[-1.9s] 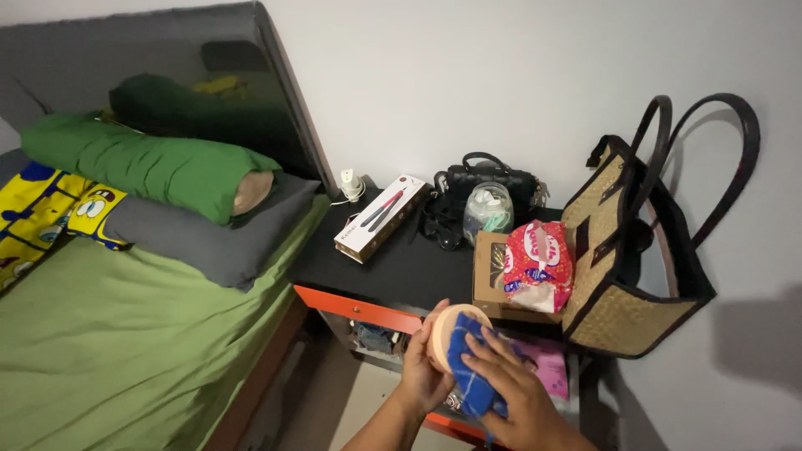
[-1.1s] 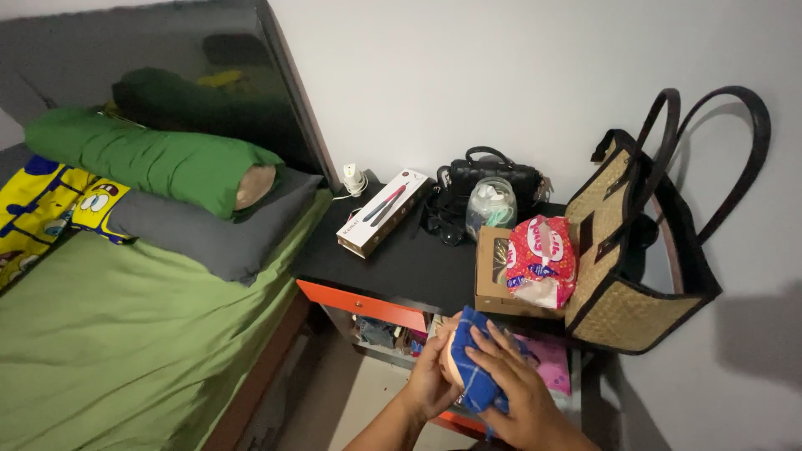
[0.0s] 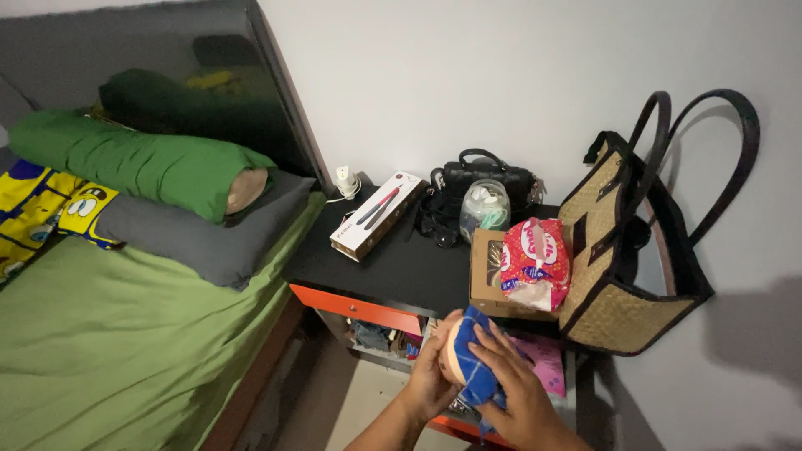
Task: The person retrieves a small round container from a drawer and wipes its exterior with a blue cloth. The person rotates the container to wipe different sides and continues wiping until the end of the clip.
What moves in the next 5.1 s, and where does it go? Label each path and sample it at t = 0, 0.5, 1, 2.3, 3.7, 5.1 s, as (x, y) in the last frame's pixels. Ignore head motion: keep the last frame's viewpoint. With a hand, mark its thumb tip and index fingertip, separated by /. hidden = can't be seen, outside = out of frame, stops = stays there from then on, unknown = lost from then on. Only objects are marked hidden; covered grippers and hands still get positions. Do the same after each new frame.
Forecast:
round peach-colored container: (460, 350) (468, 347) (451, 345) (465, 354) (458, 354) (442, 351)
blue checked cloth: (477, 360) (464, 375) (465, 371) (460, 377) (451, 385) (463, 343)
left hand: (445, 331)/(463, 314) (442, 336)/(463, 320) (426, 331)/(445, 314) (445, 344)/(461, 325) (435, 343)/(451, 325) (424, 335)/(439, 316)
right hand: (468, 395)/(470, 342) (464, 413)/(451, 366) (464, 405)/(455, 359) (458, 414)/(449, 366) (454, 422)/(441, 375) (461, 377)/(457, 330)

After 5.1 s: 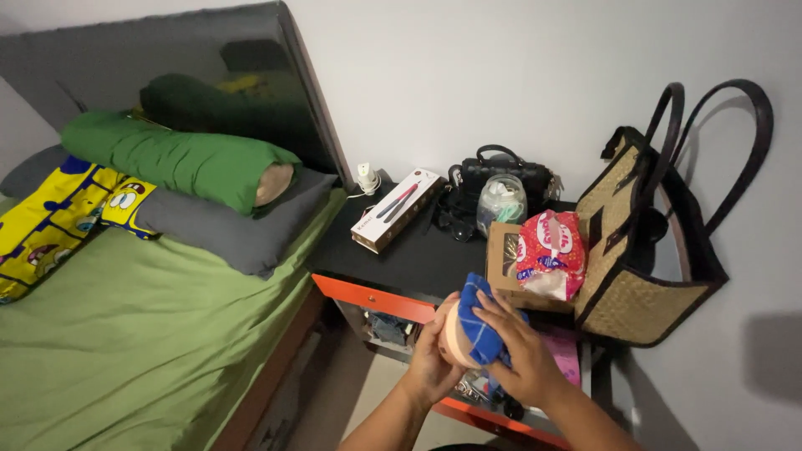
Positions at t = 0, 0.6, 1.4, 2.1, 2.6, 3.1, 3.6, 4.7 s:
round peach-colored container: (460, 332) (451, 318) (458, 334) (455, 313) (452, 301) (470, 322) (453, 307) (457, 312)
blue checked cloth: (480, 322) (464, 348) (490, 325) (488, 327) (483, 331) (506, 319) (479, 334) (490, 326)
left hand: (443, 315)/(458, 299) (422, 307)/(438, 291) (460, 345)/(458, 304) (428, 309)/(464, 293) (429, 309)/(456, 286) (457, 329)/(481, 312) (438, 315)/(465, 297) (463, 327)/(470, 302)
right hand: (478, 354)/(474, 309) (474, 385)/(453, 339) (487, 344)/(485, 298) (478, 364)/(489, 315) (484, 370)/(482, 327) (496, 343)/(507, 298) (477, 370)/(478, 329) (487, 361)/(492, 313)

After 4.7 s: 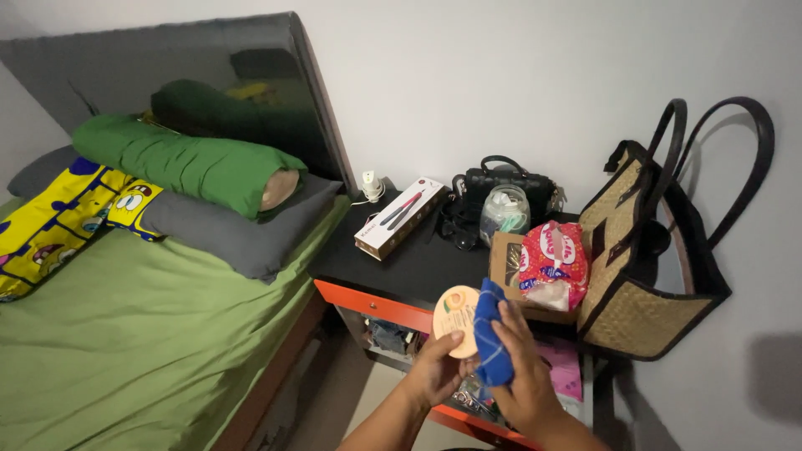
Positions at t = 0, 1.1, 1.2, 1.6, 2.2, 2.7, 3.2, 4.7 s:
round peach-colored container: (460, 321) (464, 318) (466, 328) (472, 363) (489, 333) (471, 314) (484, 346) (490, 339)
blue checked cloth: (493, 335) (497, 338) (501, 339) (503, 345) (528, 328) (507, 334) (524, 329) (537, 329)
left hand: (466, 336)/(472, 311) (469, 338)/(463, 305) (471, 347)/(471, 305) (467, 382)/(488, 322) (494, 349)/(505, 325) (475, 332)/(471, 302) (477, 359)/(480, 313) (483, 365)/(466, 309)
right hand: (489, 370)/(495, 322) (490, 371)/(503, 330) (498, 374)/(507, 329) (497, 372)/(499, 324) (520, 349)/(540, 313) (500, 366)/(515, 326) (513, 357)/(524, 306) (513, 348)/(537, 312)

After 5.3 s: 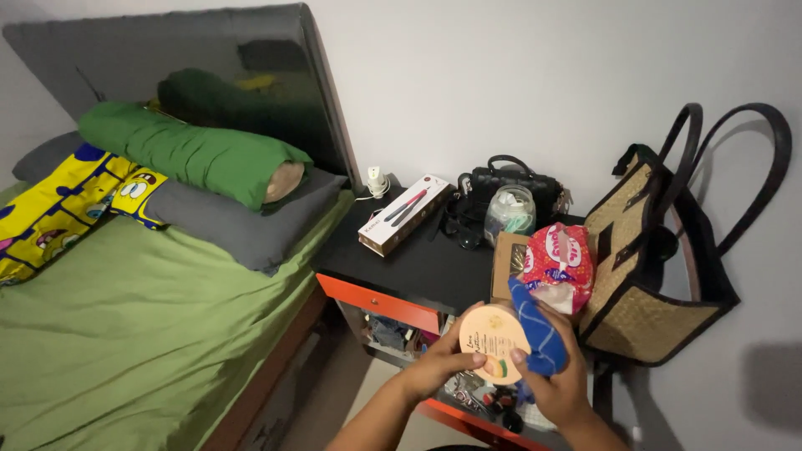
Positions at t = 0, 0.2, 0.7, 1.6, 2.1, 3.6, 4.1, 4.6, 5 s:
round peach-colored container: (494, 343) (493, 350) (491, 354) (484, 359) (485, 356) (480, 364) (471, 375) (486, 358) (489, 350)
blue checked cloth: (538, 331) (534, 333) (530, 333) (521, 337) (526, 339) (519, 340) (506, 347) (525, 333) (534, 333)
left hand: (483, 358)/(483, 306) (482, 360)/(485, 310) (486, 358)/(479, 309) (479, 362)/(479, 315) (477, 357)/(467, 316) (475, 365)/(466, 324) (470, 380)/(471, 339) (467, 364)/(453, 314) (480, 361)/(472, 313)
right hand: (516, 353)/(539, 306) (515, 352)/(529, 309) (511, 351)/(524, 314) (505, 357)/(516, 318) (508, 358)/(526, 319) (504, 360)/(515, 326) (489, 366)/(497, 328) (508, 352)/(520, 322) (515, 350)/(533, 313)

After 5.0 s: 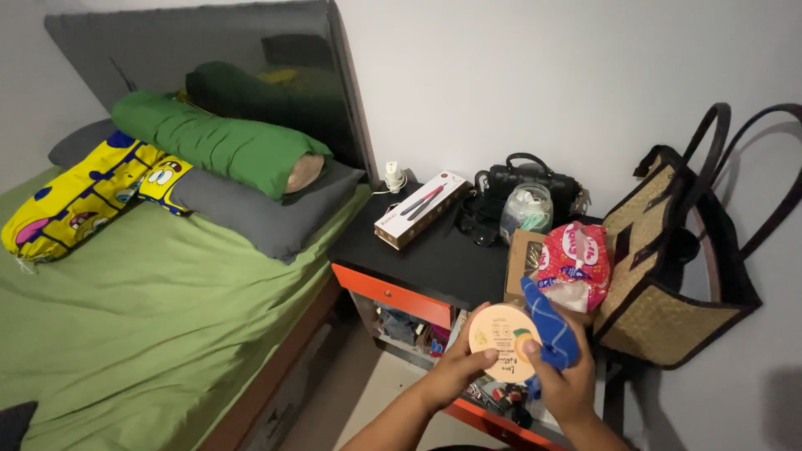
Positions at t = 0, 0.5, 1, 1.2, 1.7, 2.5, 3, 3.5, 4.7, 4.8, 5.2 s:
round peach-colored container: (504, 342) (501, 356) (497, 328) (492, 333) (503, 336) (485, 337) (484, 326) (479, 327) (468, 323) (470, 324) (483, 333)
blue checked cloth: (550, 327) (536, 328) (543, 326) (537, 330) (545, 328) (516, 340) (499, 361) (514, 341) (539, 333) (521, 343) (499, 358)
left hand: (495, 352)/(488, 306) (490, 359)/(496, 308) (489, 333)/(482, 298) (484, 336)/(486, 304) (504, 364)/(483, 299) (471, 326)/(493, 300) (454, 309)/(484, 294) (455, 313)/(481, 292) (435, 310)/(458, 298) (442, 308)/(466, 296) (461, 323)/(484, 307)
right hand: (531, 343)/(550, 308) (521, 348)/(529, 314) (517, 345)/(550, 305) (520, 362)/(543, 312) (525, 338)/(544, 307) (513, 370)/(517, 335) (501, 396)/(499, 359) (509, 371)/(512, 325) (530, 348)/(544, 325) (511, 361)/(522, 339) (489, 386)/(490, 353)

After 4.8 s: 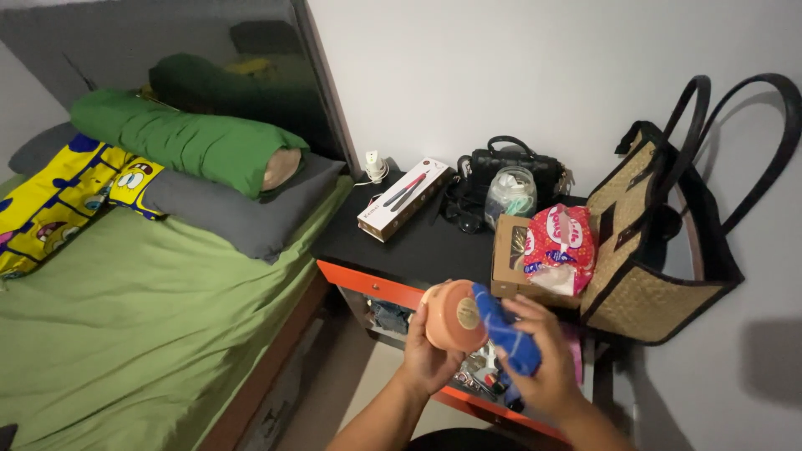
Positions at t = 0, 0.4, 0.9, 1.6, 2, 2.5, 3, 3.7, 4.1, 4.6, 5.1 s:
round peach-colored container: (455, 316) (468, 323) (457, 317) (470, 324) (463, 309) (474, 327) (471, 318) (477, 309) (498, 321) (498, 332) (491, 325)
blue checked cloth: (506, 332) (484, 349) (489, 331) (493, 337) (496, 335) (494, 345) (498, 344) (518, 329) (508, 337) (531, 311) (524, 320)
left hand: (425, 301)/(450, 287) (445, 315)/(469, 297) (435, 307)/(454, 285) (451, 314)/(471, 294) (435, 299)/(455, 281) (453, 315)/(473, 292) (444, 309)/(463, 287) (451, 300)/(469, 276) (475, 309)/(497, 288) (468, 313)/(496, 293) (467, 309)/(491, 289)
right hand: (497, 350)/(507, 328) (476, 377)/(475, 344) (489, 356)/(481, 317) (489, 362)/(480, 327) (496, 358)/(486, 327) (482, 362)/(480, 340) (492, 363)/(485, 335) (522, 349)/(508, 314) (500, 354)/(494, 322) (530, 332)/(529, 300) (525, 336)/(509, 316)

